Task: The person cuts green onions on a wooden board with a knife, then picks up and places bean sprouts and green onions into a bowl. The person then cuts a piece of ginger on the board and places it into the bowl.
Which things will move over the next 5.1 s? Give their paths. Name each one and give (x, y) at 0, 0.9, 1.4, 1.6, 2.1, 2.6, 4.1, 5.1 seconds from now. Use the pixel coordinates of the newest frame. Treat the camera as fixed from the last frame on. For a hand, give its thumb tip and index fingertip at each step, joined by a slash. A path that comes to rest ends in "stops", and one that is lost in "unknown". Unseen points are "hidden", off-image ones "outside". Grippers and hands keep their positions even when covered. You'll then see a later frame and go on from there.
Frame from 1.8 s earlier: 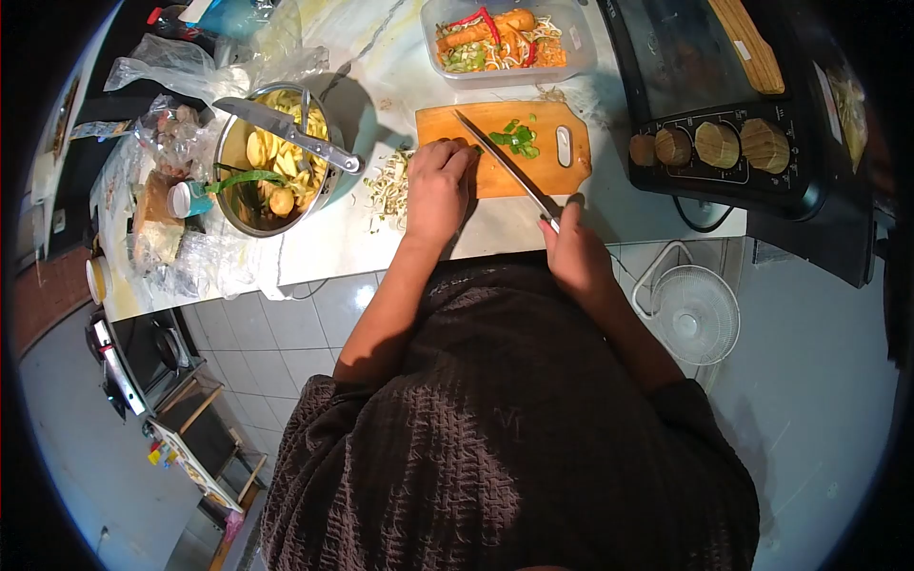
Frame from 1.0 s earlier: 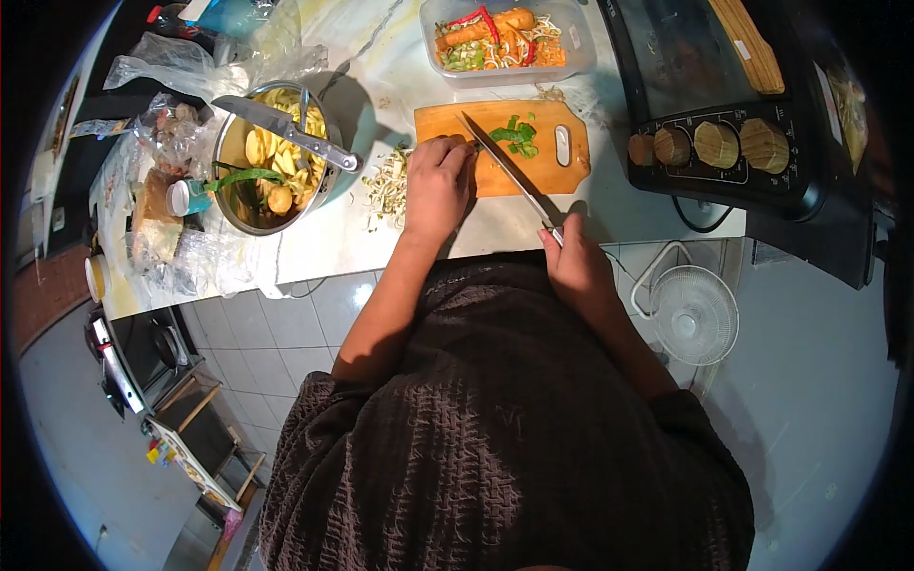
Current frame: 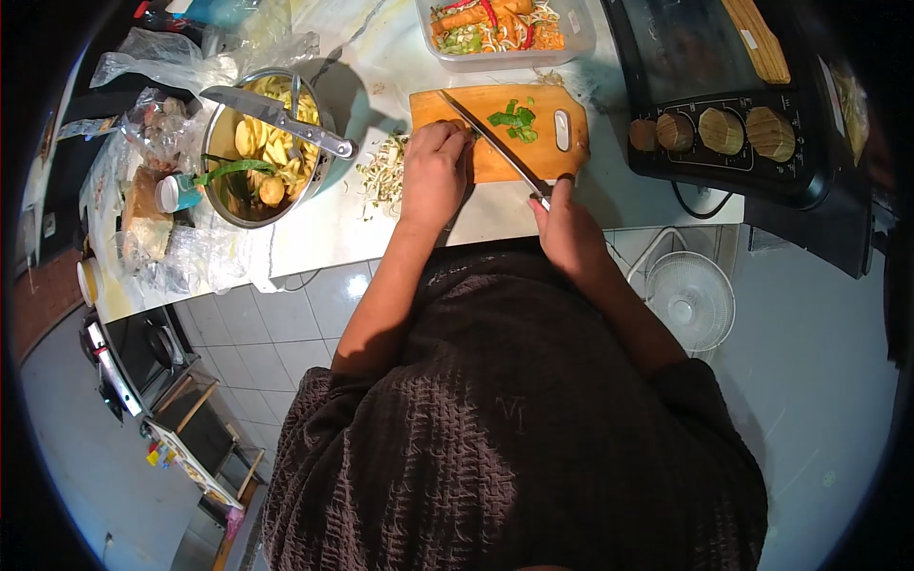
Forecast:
long kitchen knife: (511, 158) (530, 171) (526, 171) (519, 163) (528, 170) (535, 175) (544, 181) (518, 161)
right hand: (531, 203)/(558, 194) (547, 215)/(572, 211) (546, 215)/(572, 209) (540, 209)/(566, 204) (547, 211)/(573, 204) (553, 217)/(575, 214) (559, 226)/(587, 213) (540, 206)/(567, 196)

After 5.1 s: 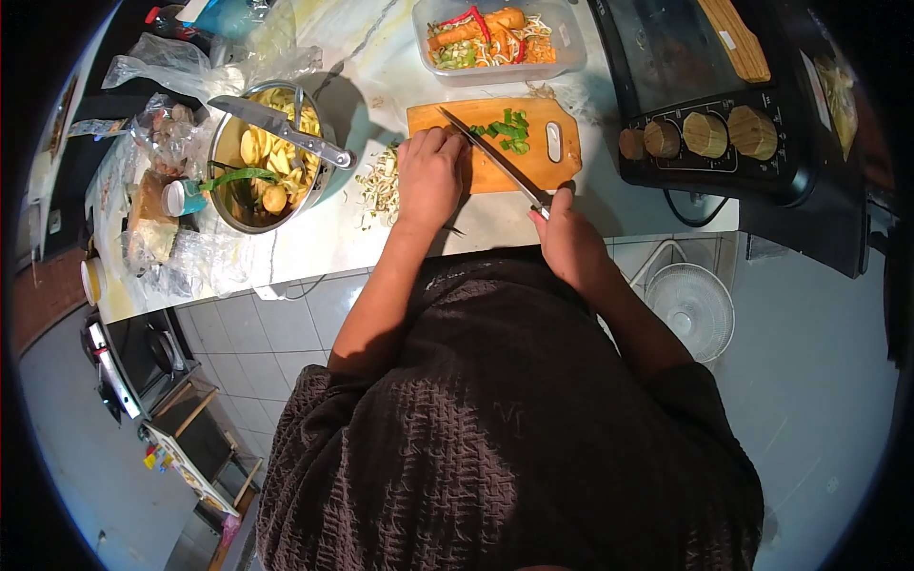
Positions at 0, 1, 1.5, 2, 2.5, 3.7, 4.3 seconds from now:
long kitchen knife: (511, 173) (521, 189) (514, 177) (530, 194) (556, 184) (524, 173) (516, 182)
left hand: (464, 148)/(465, 140) (454, 145)/(455, 138) (462, 146)/(463, 139) (436, 146)/(435, 142) (447, 126)/(443, 124) (455, 140)/(444, 127) (453, 144)/(448, 137)
right hand: (533, 216)/(559, 206) (539, 227)/(565, 221) (542, 217)/(569, 206) (553, 235)/(579, 224) (573, 229)/(592, 226) (552, 212)/(564, 212) (546, 221)/(556, 222)

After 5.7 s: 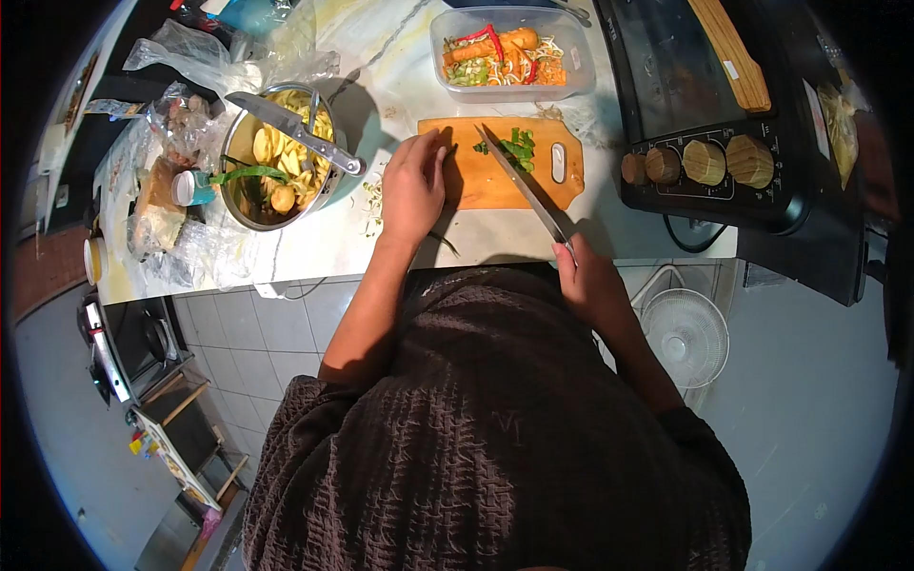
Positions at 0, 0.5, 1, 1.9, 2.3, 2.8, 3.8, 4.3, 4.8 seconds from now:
long kitchen knife: (536, 204) (528, 195) (515, 191) (491, 178) (485, 180) (482, 179) (540, 181) (558, 194) (492, 211)
thin green onion stalk: (450, 151) (436, 165) (426, 179) (267, 222) (245, 179) (261, 171) stops
broad green onion leaves: (253, 171) (253, 171) (253, 171) (253, 171) (249, 169) (251, 166) (301, 105) (417, 174) (423, 188)
left hand: (443, 146)/(436, 134) (423, 175)/(415, 172) (410, 204)/(399, 195) (247, 226)/(242, 214) (229, 178)/(210, 160) (217, 180)/(214, 179) (232, 128)/(250, 89) (400, 188)/(408, 169) (404, 207)/(397, 198)
right hand: (556, 246)/(570, 252) (557, 234)/(571, 245) (549, 224)/(564, 229) (524, 217)/(541, 224) (516, 222)/(532, 229) (508, 225)/(526, 233) (560, 226)/(571, 237) (575, 237)/(585, 249) (522, 243)/(533, 251)

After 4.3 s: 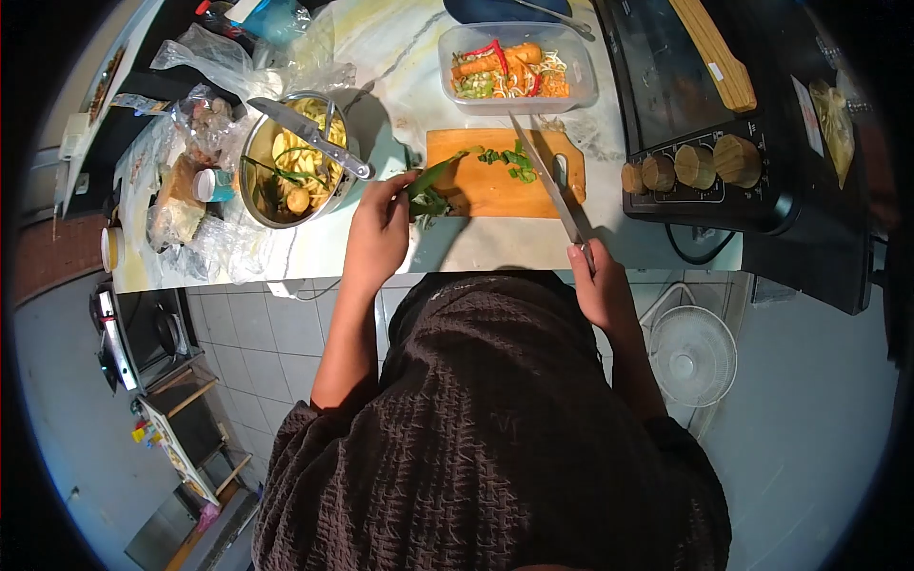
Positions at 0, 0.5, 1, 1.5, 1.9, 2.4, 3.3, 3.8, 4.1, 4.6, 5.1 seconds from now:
long kitchen knife: (558, 203) (494, 218) (488, 221) (488, 214) (504, 205) (537, 204) (529, 194) (525, 201) (519, 201) stops
broad green onion leaves: (426, 183) (431, 197) (437, 194) (443, 201) (430, 180) (416, 172) (458, 175) (470, 180) (470, 179) stops
left hand: (406, 193)/(415, 176) (411, 212)/(405, 204) (417, 206)/(411, 200) (421, 208)/(416, 207) (412, 192)/(416, 186) (423, 181)/(410, 175) (452, 193)/(451, 158) (464, 188)/(457, 171) (463, 184)/(457, 173) stops
right hand: (574, 244)/(584, 258) (522, 249)/(533, 258) (508, 252)/(524, 259) (508, 251)/(527, 248) (524, 254)/(537, 264) (558, 250)/(570, 259) (554, 236)/(567, 239) (549, 237)/(559, 242) (544, 235)/(555, 240) (541, 237)/(557, 242) (537, 237)/(558, 234)

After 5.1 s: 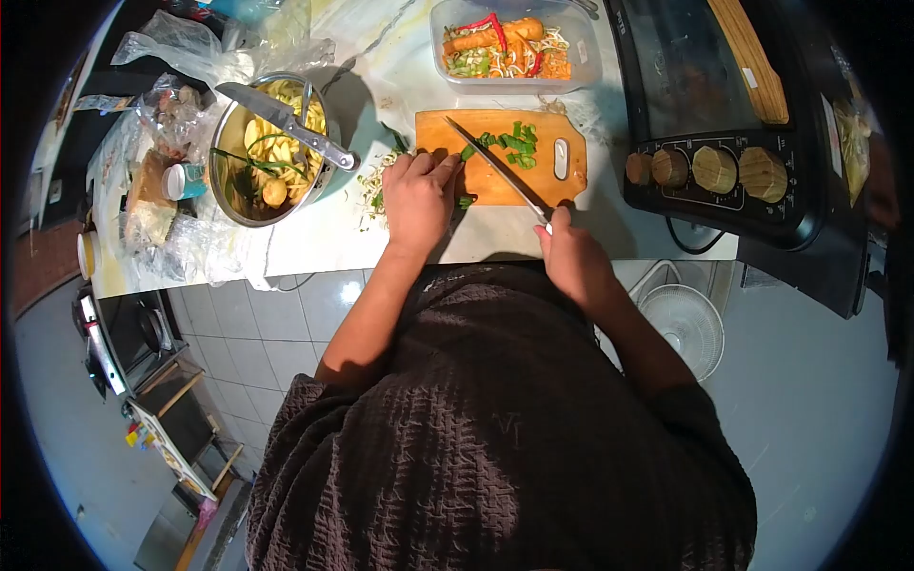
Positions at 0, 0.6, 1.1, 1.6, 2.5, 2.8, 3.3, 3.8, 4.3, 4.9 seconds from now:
long kitchen knife: (513, 183) (526, 198) (521, 202) (522, 199) (524, 201) (535, 208) (523, 209) (516, 203) (513, 199) (523, 214)
right hand: (535, 227)/(557, 223) (550, 239)/(572, 237) (538, 243)/(557, 246) (543, 240)/(562, 244) (543, 245)/(566, 239) (551, 254)/(575, 247) (539, 252)/(559, 250) (537, 245)/(559, 241) (534, 245)/(557, 236) (544, 259)/(567, 250)

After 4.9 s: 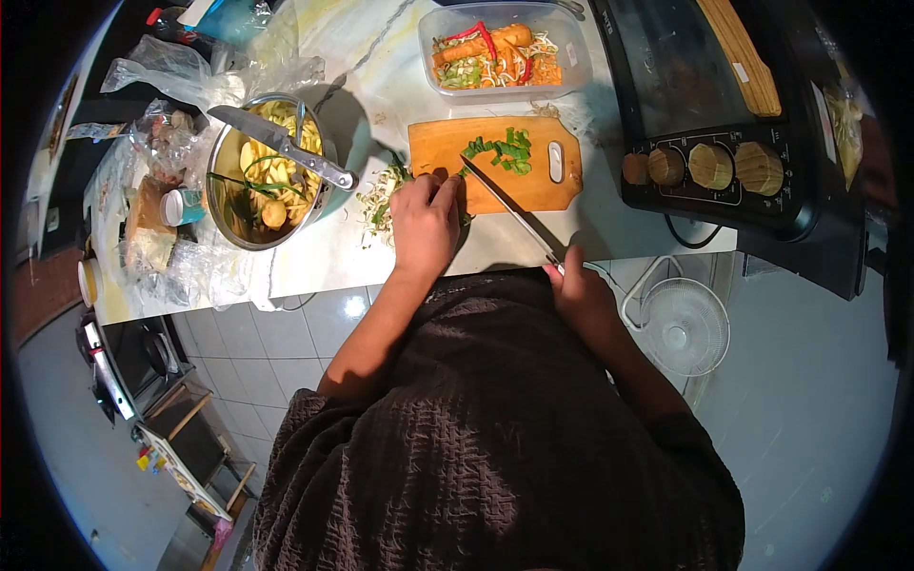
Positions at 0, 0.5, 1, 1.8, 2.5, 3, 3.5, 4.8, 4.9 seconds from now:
long kitchen knife: (523, 221) (533, 211) (514, 211) (507, 202) (518, 215) (516, 211) (504, 200) (508, 208) (510, 208)
left hand: (452, 190)/(457, 176) (454, 186)/(460, 168) (464, 180)/(464, 169) (459, 187)/(463, 174) (462, 179)/(461, 167) stops
right hand: (546, 265)/(568, 255) (551, 254)/(574, 248) (541, 251)/(553, 252) (527, 245)/(549, 239) (537, 256)/(555, 257) (538, 253)/(560, 248) (525, 243)/(551, 235) (529, 253)/(549, 254) (530, 249)/(550, 248)

